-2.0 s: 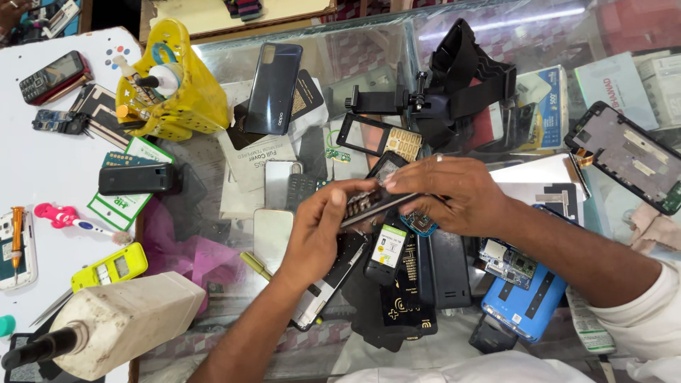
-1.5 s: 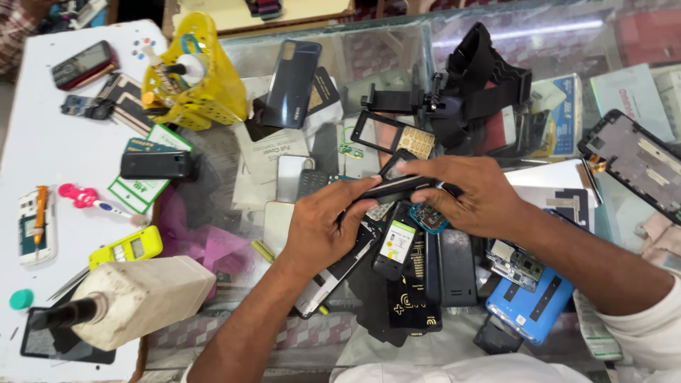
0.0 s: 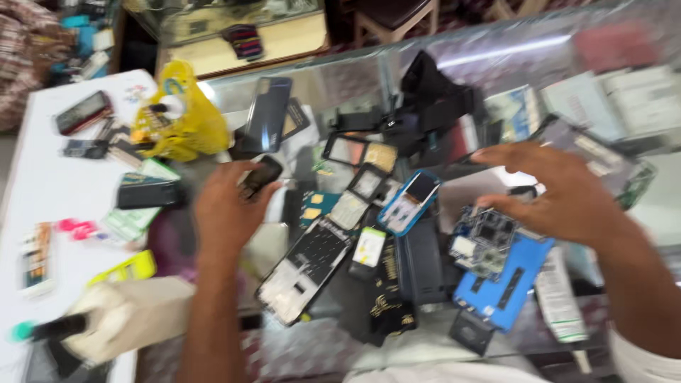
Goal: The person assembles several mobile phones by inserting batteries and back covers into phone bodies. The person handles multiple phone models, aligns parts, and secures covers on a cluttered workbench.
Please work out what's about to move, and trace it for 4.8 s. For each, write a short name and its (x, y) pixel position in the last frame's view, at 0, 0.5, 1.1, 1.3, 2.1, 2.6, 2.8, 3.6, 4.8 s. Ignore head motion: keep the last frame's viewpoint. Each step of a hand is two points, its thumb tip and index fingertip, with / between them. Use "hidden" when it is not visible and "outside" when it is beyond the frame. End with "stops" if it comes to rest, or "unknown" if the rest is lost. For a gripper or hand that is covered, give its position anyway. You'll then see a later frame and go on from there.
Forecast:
black phone with gold keys: (259, 178) (271, 184) stops
black front cover with keypad: (358, 196) (373, 187) (432, 209) (431, 206) (455, 159) (536, 115) (536, 115) (420, 202) (447, 219)
blue keypad phone body: (409, 202) (409, 202) (409, 202) (409, 202) (409, 202) (425, 208) (413, 207) (399, 192) (391, 205)
left hand: (282, 185)/(256, 166) (358, 213)/(347, 174) (387, 216)/(405, 204) (398, 215)/(421, 205) (404, 215)/(406, 201) (409, 239)/(399, 194) (400, 231)/(399, 212) (402, 241)/(403, 189) (399, 219)/(392, 199)
right hand: (478, 208)/(474, 156) (463, 225)/(449, 186) (429, 234)/(431, 164) (421, 214)/(414, 191) (462, 180)/(465, 184) (551, 135)/(539, 141) (541, 143)/(536, 145) (442, 214)/(438, 204) (453, 213)/(448, 189)

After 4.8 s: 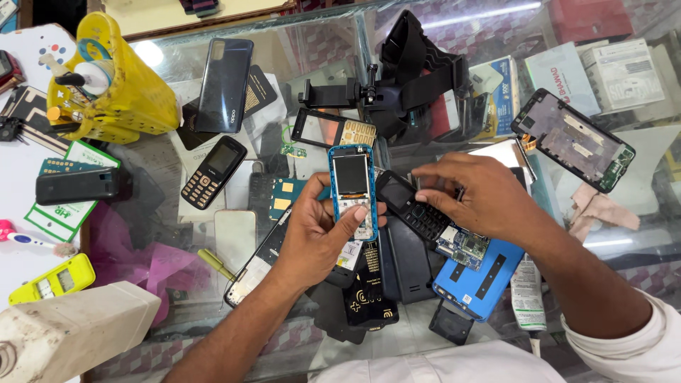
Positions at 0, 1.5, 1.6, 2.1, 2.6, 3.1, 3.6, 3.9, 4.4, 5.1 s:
blue keypad phone body: (353, 193) (352, 190) (353, 190) (364, 195) (368, 196) (370, 199) (370, 198) (367, 195) (354, 190) (363, 196)
left hand: (362, 207)/(354, 184) (367, 205)/(350, 183) (368, 206)/(351, 184) (377, 217)/(359, 189) (382, 218)/(363, 192) (381, 219)/(363, 193) (382, 218)/(365, 192) (380, 216)/(362, 189) (367, 206)/(351, 183) (374, 214)/(360, 187)
right hand: (419, 199)/(413, 172) (386, 223)/(387, 215) (385, 222)/(385, 215) (398, 202)/(392, 190) (396, 210)/(392, 199) (398, 212)/(396, 204) (397, 213)/(399, 203) (396, 212)/(395, 202) (392, 229)/(383, 190) (392, 204)/(390, 195)

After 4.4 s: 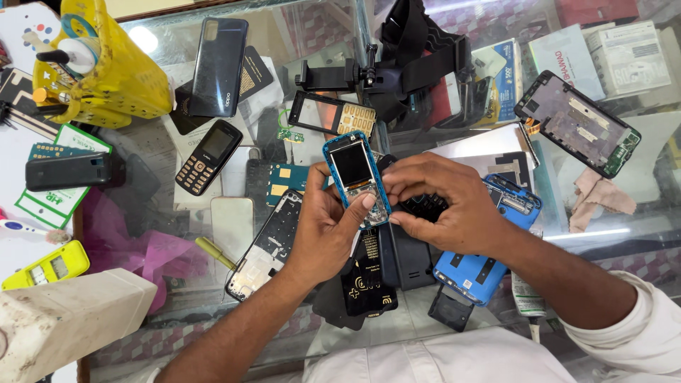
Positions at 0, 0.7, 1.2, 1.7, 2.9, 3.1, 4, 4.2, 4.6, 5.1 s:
blue keypad phone body: (358, 180) (367, 186) (368, 187) (371, 186) (370, 189) (369, 188) (379, 190) (380, 191) (388, 195) (356, 179)
left hand: (369, 197)/(353, 172) (377, 205)/(363, 176) (376, 203)/(364, 173) (380, 206)/(365, 175) (379, 207)/(364, 176) (380, 207)/(364, 175) (387, 213)/(374, 181) (388, 213)/(375, 180) (392, 218)/(380, 185) (366, 193)/(352, 168)
right hand: (395, 220)/(387, 180) (396, 194)/(394, 185) (399, 187)/(392, 168) (399, 203)/(393, 167) (397, 200)/(384, 180) (397, 199)/(383, 181) (400, 201)/(395, 191) (400, 200)/(397, 192) (400, 201)/(389, 191) (425, 182)/(427, 158)

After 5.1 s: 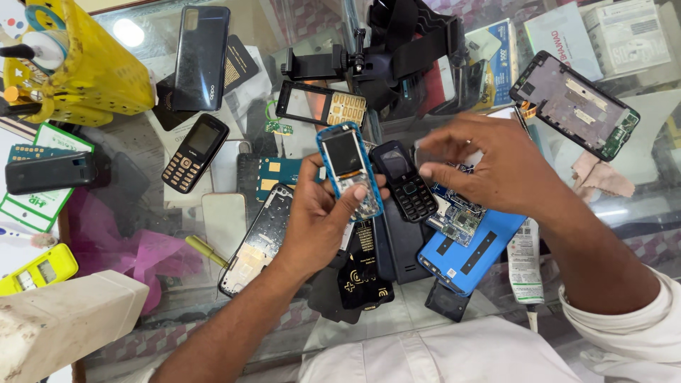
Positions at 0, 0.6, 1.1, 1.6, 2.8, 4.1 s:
black front cover with keypad: (403, 181) (403, 179) (404, 177) (406, 175) (369, 169) (371, 161)
blue keypad phone body: (350, 171) (321, 156) (321, 156) (321, 157) (318, 166) (337, 173)
left hand: (361, 186)/(345, 160) (336, 176)/(314, 144) (339, 176)/(315, 142) (340, 177)/(313, 142) (358, 188)/(318, 151) (369, 200)/(344, 159)
right hand: (421, 174)/(422, 148) (409, 221)/(420, 168) (404, 227)/(412, 145) (405, 222)/(397, 130) (405, 192)/(394, 178) (404, 181)/(397, 177)

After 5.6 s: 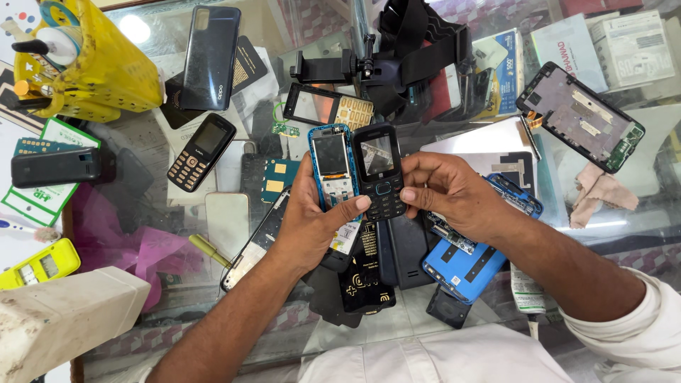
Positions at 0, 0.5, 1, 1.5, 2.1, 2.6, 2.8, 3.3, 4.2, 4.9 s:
black front cover with keypad: (380, 171) (382, 171) (381, 167) (381, 166) (383, 164) (367, 174) (364, 173) (379, 177) (389, 184) (393, 186)
blue keypad phone body: (335, 171) (336, 171) (336, 173) (341, 179) (341, 168) (360, 174) (358, 173) (368, 176) (380, 185) (384, 187)
left hand: (367, 200)/(344, 153) (366, 198)/(344, 149) (363, 193)/(346, 150) (366, 197)/(354, 161) (361, 192)/(348, 150) (376, 198)/(371, 157) (374, 196)/(369, 157) (388, 208)/(383, 161) (390, 214)/(381, 158) (397, 223)/(382, 162)
right hand: (405, 192)/(393, 184) (406, 192)/(395, 188) (406, 189)/(396, 181) (406, 187)/(394, 179) (403, 189)/(396, 181) (394, 195)/(390, 171) (392, 197)/(393, 181) (384, 227)/(386, 132) (390, 232)/(396, 128) (390, 234)/(395, 130)

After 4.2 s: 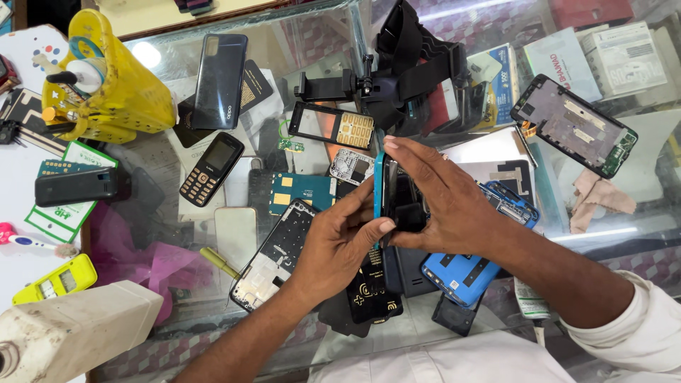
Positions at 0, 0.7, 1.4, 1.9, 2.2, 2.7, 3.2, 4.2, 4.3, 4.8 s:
black front cover with keypad: (387, 197) (391, 198) (395, 195) (404, 197) (403, 197) (384, 192) (399, 205) (367, 229) (339, 218) (249, 166)
blue keypad phone body: (379, 198) (383, 199) (381, 196) (386, 197) (385, 197) (375, 193) (394, 197) (362, 223) (334, 213) (258, 162)
white and green glue tube: (533, 300) (533, 300) (533, 300) (533, 300) (533, 300) (533, 300) (533, 300) (533, 300) (533, 300) (555, 248)
left hand: (389, 225)/(380, 173) (396, 233)/(380, 176) (392, 231)/(377, 175) (397, 240)/(381, 186) (396, 239)/(381, 187) (384, 220)/(372, 190) (376, 220)/(376, 191) (349, 237)/(369, 200) (333, 227)/(342, 193) (295, 182)/(275, 171)
right hand: (390, 243)/(392, 144) (390, 244)/(391, 146) (386, 243)/(399, 147) (386, 238)/(404, 149) (386, 239)/(401, 153) (376, 232)/(391, 152) (409, 204)/(405, 179) (420, 238)/(414, 176) (475, 222)/(475, 155) (549, 285)/(553, 238)

